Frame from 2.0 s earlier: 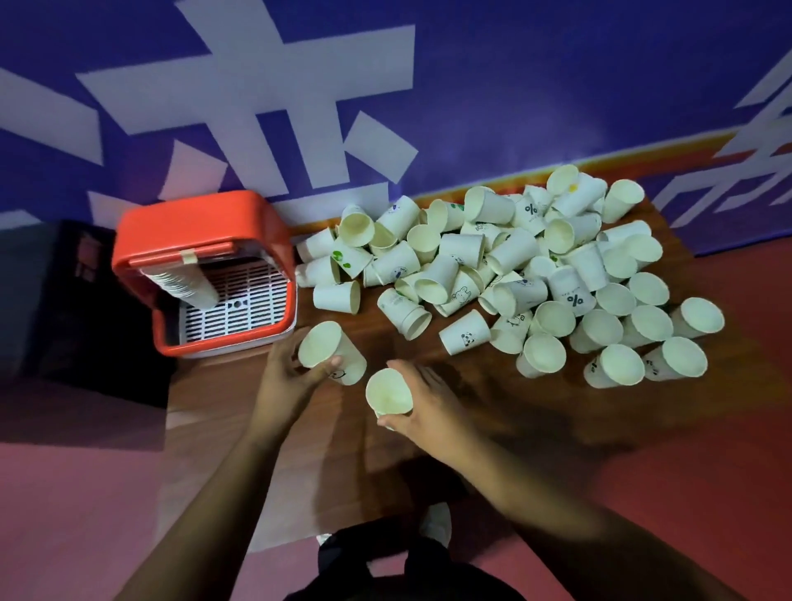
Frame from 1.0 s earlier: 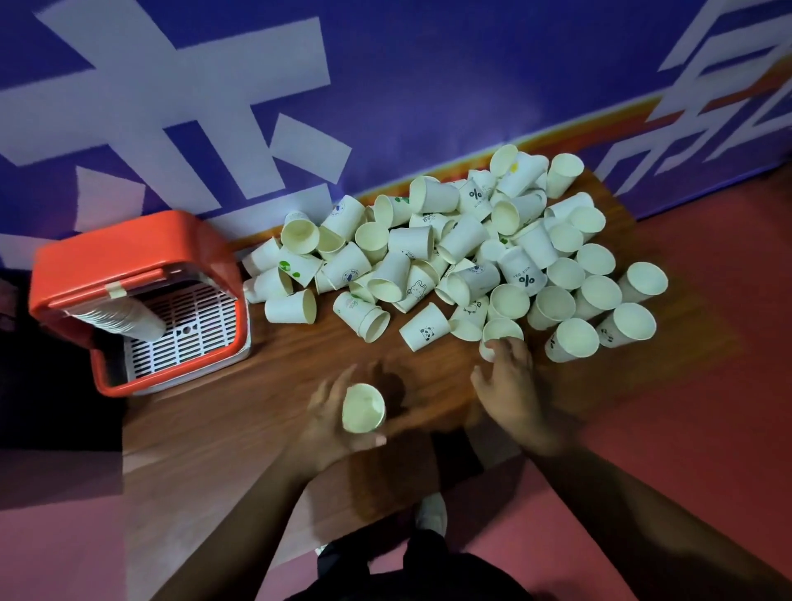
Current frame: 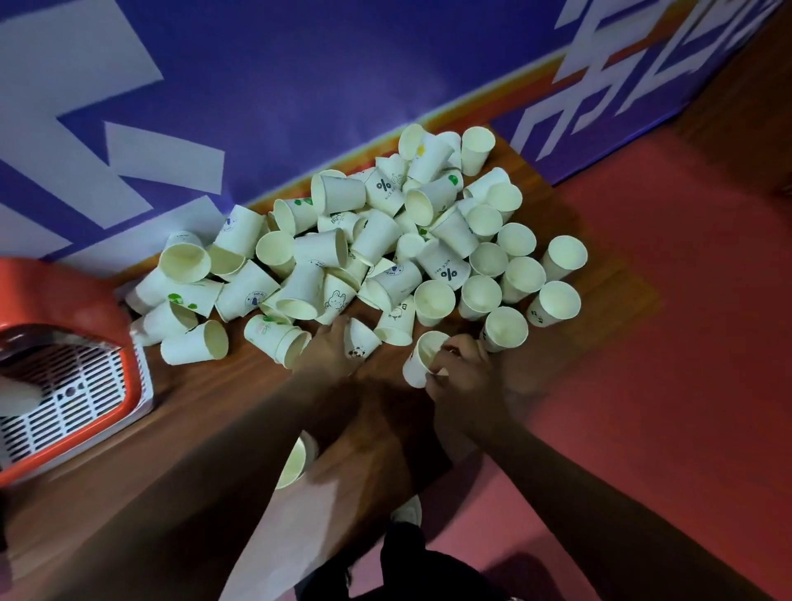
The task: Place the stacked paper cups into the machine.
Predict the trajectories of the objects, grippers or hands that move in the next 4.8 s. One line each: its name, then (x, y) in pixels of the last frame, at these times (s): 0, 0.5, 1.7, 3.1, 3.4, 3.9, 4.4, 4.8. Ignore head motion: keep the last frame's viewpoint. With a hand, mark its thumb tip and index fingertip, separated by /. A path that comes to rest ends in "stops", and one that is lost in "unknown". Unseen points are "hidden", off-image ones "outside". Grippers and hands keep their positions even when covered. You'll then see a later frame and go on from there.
paper cup with panda print: (358, 341) (214, 356) (256, 466) hidden hidden hidden hidden hidden
white paper cup: (427, 358) (313, 398) hidden hidden hidden hidden hidden hidden
paper cup with green print: (271, 337) (271, 337) (271, 337) (274, 339) (281, 365) (279, 363) (180, 405) (170, 439)
paper cup with percent sign: (293, 347) (293, 347) (293, 347) (292, 346) (302, 361) (303, 354) (267, 401) (255, 462)
left hand: (364, 357)/(345, 318) (223, 359)/(197, 325) (239, 485)/(236, 426) (262, 362)/(277, 322) (279, 377)/(275, 344) (278, 400)/(262, 357) (183, 401)/(166, 377) (162, 435)/(142, 408)
right hand: (431, 375)/(439, 375) (312, 414)/(321, 391) (263, 463)/(274, 430) (390, 346)/(401, 324) (378, 348)/(389, 326) (308, 349)/(308, 350) (283, 410)/(285, 407) (254, 487)/(253, 469)

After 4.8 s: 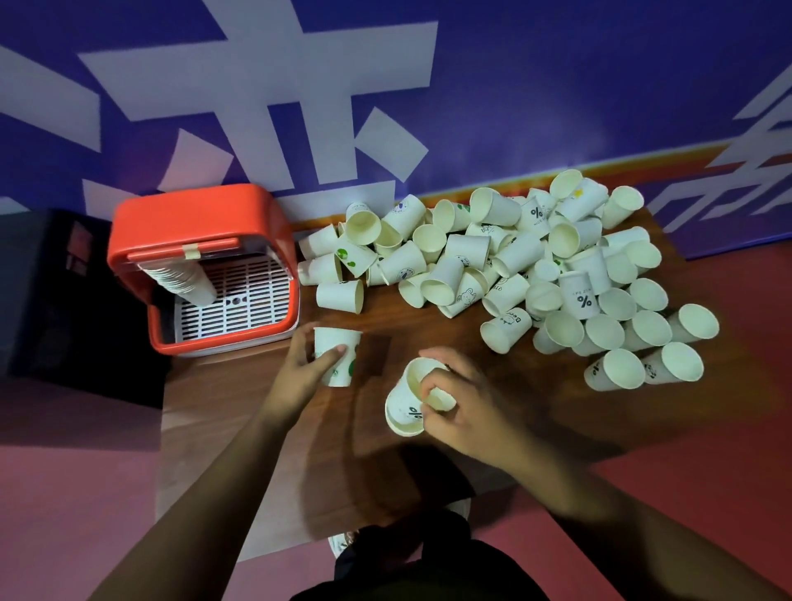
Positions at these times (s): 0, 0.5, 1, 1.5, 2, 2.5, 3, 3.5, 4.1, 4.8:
stack of white paper cups: (406, 419) (406, 419) (412, 420) (419, 390) (414, 389) (387, 389) (275, 352) (222, 292) (238, 297) (234, 279)
paper cup with green print: (335, 356) (383, 388) (420, 418) hidden hidden hidden hidden hidden hidden hidden
paper cup with bear print: (505, 330) (505, 330) (505, 330) (506, 331) (484, 343) (385, 312) (267, 323) hidden hidden hidden
left hand: (342, 348)/(327, 323) (388, 402)/(374, 347) (420, 456)/(425, 387) (430, 393)/(396, 366) (427, 383)/(394, 368) (399, 384)/(378, 345) (274, 356)/(259, 313) (215, 311)/(201, 269) (221, 321)/(216, 283) (212, 298)/(213, 281)
right hand: (424, 407)/(425, 393) (426, 405)/(439, 365) (489, 376)/(494, 362) (518, 361)/(498, 321) (493, 359)/(487, 324) (391, 317)/(387, 277) (267, 322)/(265, 296) (207, 308)/(218, 264) (225, 319)/(236, 283) (232, 296)/(243, 283)

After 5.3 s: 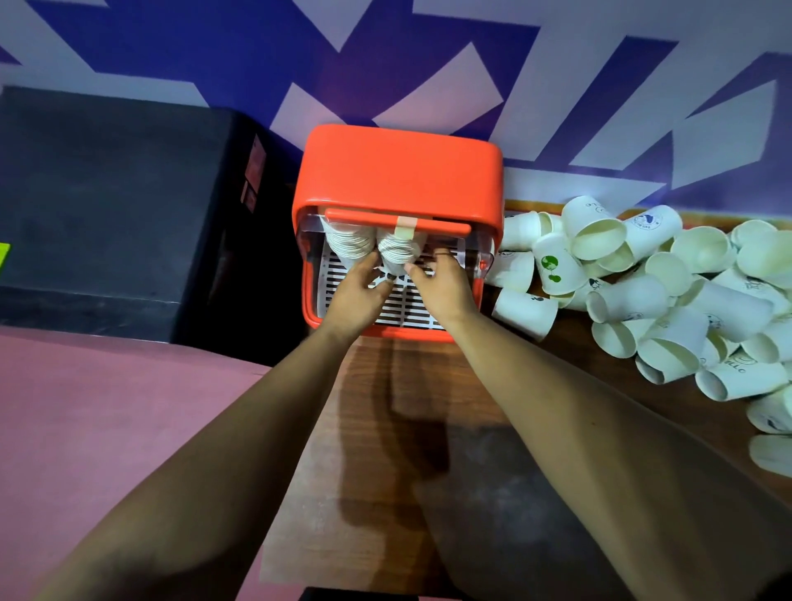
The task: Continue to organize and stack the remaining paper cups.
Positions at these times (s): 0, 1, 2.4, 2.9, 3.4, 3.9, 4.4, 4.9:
white paper cup: (525, 313) (539, 329) (560, 332) (561, 332) (567, 336) (631, 388) (605, 408) hidden
white paper cup: (616, 337) (630, 337) (615, 403) (599, 414) (599, 414) (599, 414) hidden hidden
paper cup with line drawing: (689, 361) (689, 361) (689, 361) (683, 358) (667, 350) (669, 353) (647, 375) (676, 416)
left hand: (390, 282)/(391, 255) (531, 357)/(545, 308) (536, 391)/(514, 355) (567, 360)/(554, 315) (578, 365)/(570, 309) (653, 406)/(636, 359) (629, 448)/(610, 373) (637, 337)/(602, 302)
right hand: (407, 264)/(420, 260) (676, 359)/(682, 344) (686, 409)/(676, 410) (694, 388)/(711, 371) (678, 369)/(704, 356) (675, 370)/(702, 359) (689, 378)/(691, 384) (680, 438)/(692, 441)

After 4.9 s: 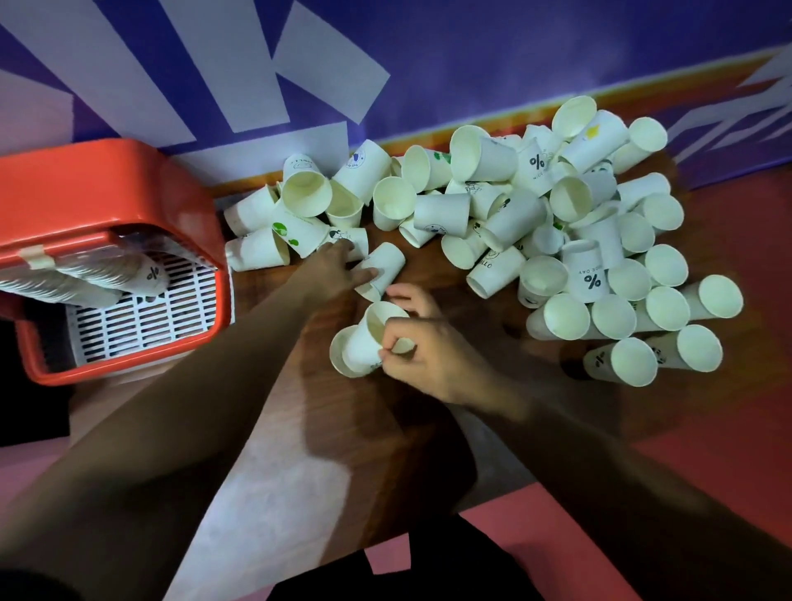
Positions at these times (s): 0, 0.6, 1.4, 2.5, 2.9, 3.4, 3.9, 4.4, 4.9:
paper cup with line drawing: (376, 337) (353, 349) hidden hidden hidden hidden hidden hidden hidden
white paper cup: (380, 269) (357, 264) (361, 360) hidden hidden hidden hidden hidden hidden
paper cup with small lettering: (495, 273) (504, 266) (440, 305) (354, 359) (354, 359) (354, 359) hidden hidden hidden
white paper cup with black print: (257, 250) (257, 250) (257, 250) (273, 257) (282, 294) (307, 327) (356, 361) (353, 365) hidden
paper cup with dark logo: hidden hidden (513, 288) (513, 288) (494, 273) (516, 280) (504, 298) (419, 324) (350, 358)
paper cup with green leaves: (298, 230) (298, 230) (298, 230) (298, 230) (298, 230) (298, 230) (298, 230) (277, 313) (281, 319)
left hand: (376, 271)/(351, 250) (346, 279)/(333, 261) (377, 381)/(366, 317) (266, 298)/(265, 249) (293, 320)/(277, 274) (329, 343)/(302, 296) (372, 383)/(349, 330) (265, 337)/(265, 296) (261, 327)/(281, 284)
right hand: (382, 355)/(391, 353) (446, 293)/(460, 278) (462, 294)/(464, 289) (432, 307)/(438, 281) (493, 316)/(473, 290) (487, 319)/(483, 306) (505, 322)/(502, 313) (440, 292)/(438, 293) (370, 337)/(372, 338)

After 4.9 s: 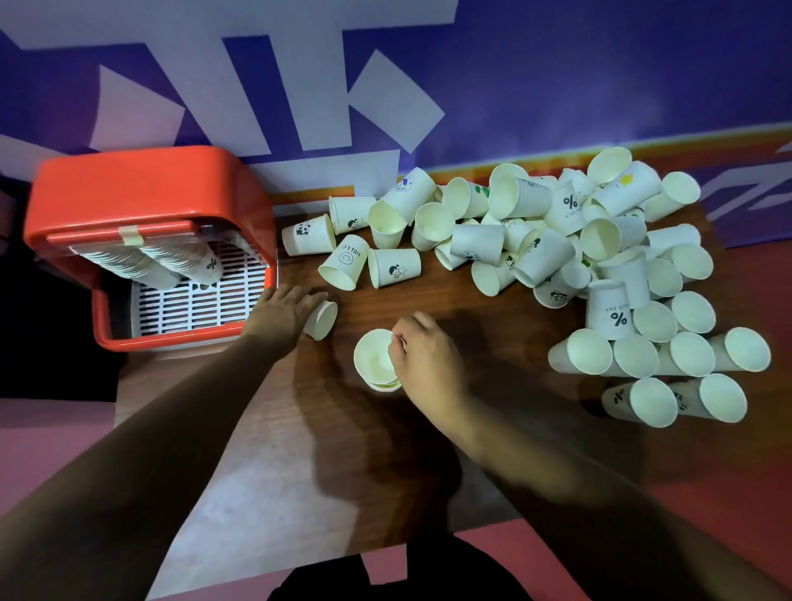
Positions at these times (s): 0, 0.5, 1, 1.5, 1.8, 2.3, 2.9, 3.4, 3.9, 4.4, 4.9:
paper cup with green leaves: (317, 318) (331, 305) (379, 355) (389, 368) (391, 366) hidden hidden hidden hidden hidden hidden
paper cup with cartoon face: (395, 266) (395, 266) (385, 265) (395, 289) (426, 293) (408, 335) (391, 366) (391, 366) hidden hidden hidden
paper cup with HELLO smiley: (344, 263) (344, 263) (344, 263) (344, 263) (344, 263) (344, 263) (346, 256) (359, 269) (373, 354) (399, 377) (431, 393)
white paper cup with dark logo: (543, 257) (543, 257) (543, 257) (543, 257) (543, 257) (543, 257) (543, 257) (540, 255) (532, 262) (519, 298) (468, 360)
left hand: (298, 323)/(322, 286) (345, 331)/(324, 271) (378, 386)/(380, 323) (399, 401)/(391, 336) (399, 390)/(392, 333) (340, 306)/(323, 290) (356, 278)/(351, 250) (355, 268)/(332, 252) (387, 368)/(363, 334) (415, 411)/(422, 350) (441, 425)/(442, 372)
right hand: (399, 341)/(401, 342) (421, 315)/(427, 305) (394, 291)/(397, 257) (394, 308)/(403, 275) (418, 301)/(438, 269) (401, 362)/(417, 304) (401, 403)/(413, 331) (531, 266)/(570, 241) (549, 260)/(553, 258) (527, 321)/(534, 320) (465, 377)/(478, 323)

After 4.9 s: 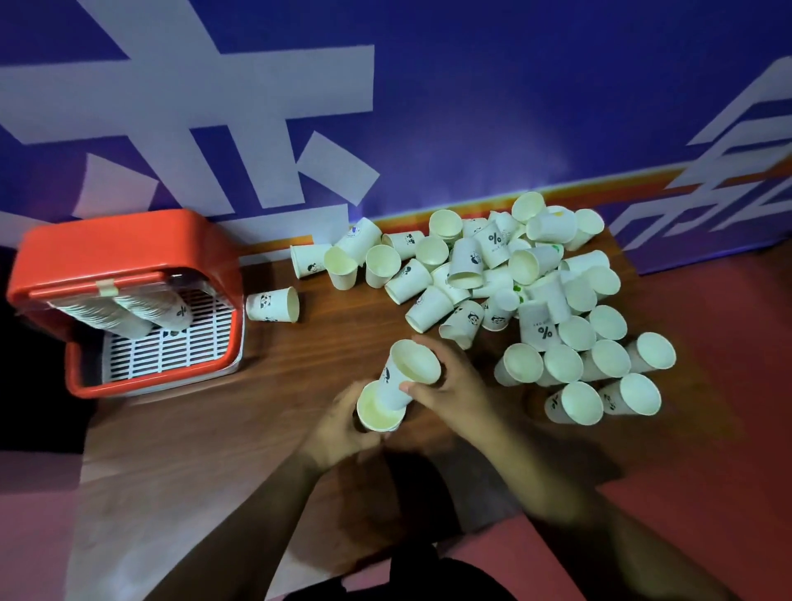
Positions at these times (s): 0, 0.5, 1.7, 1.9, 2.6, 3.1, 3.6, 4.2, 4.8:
white paper cup with dark logo: (407, 373) (399, 385) (398, 419) (397, 422) (397, 422) (397, 422) hidden hidden hidden
white paper cup: (519, 366) (519, 366) (519, 366) (519, 366) (516, 367) (497, 365) (393, 404) (385, 416) hidden
paper cup with percent sign: (575, 404) (575, 404) (575, 404) (575, 404) (569, 406) (569, 385) (471, 369) (422, 401) (393, 419)
left hand: (390, 435)/(388, 387) (378, 442)/(368, 378) (380, 413)/(388, 395) (379, 384)/(374, 382) (504, 392)/(500, 375) (492, 356)/(478, 362) (407, 426)/(380, 364) (385, 447)/(378, 382) (352, 451)/(362, 400)
right hand: (403, 386)/(411, 340) (395, 407)/(410, 344) (389, 457)/(401, 387) (461, 415)/(476, 385) (572, 419)/(573, 429) (570, 407)/(579, 406) (468, 375)/(488, 361) (409, 421)/(438, 353) (386, 445)/(396, 387)

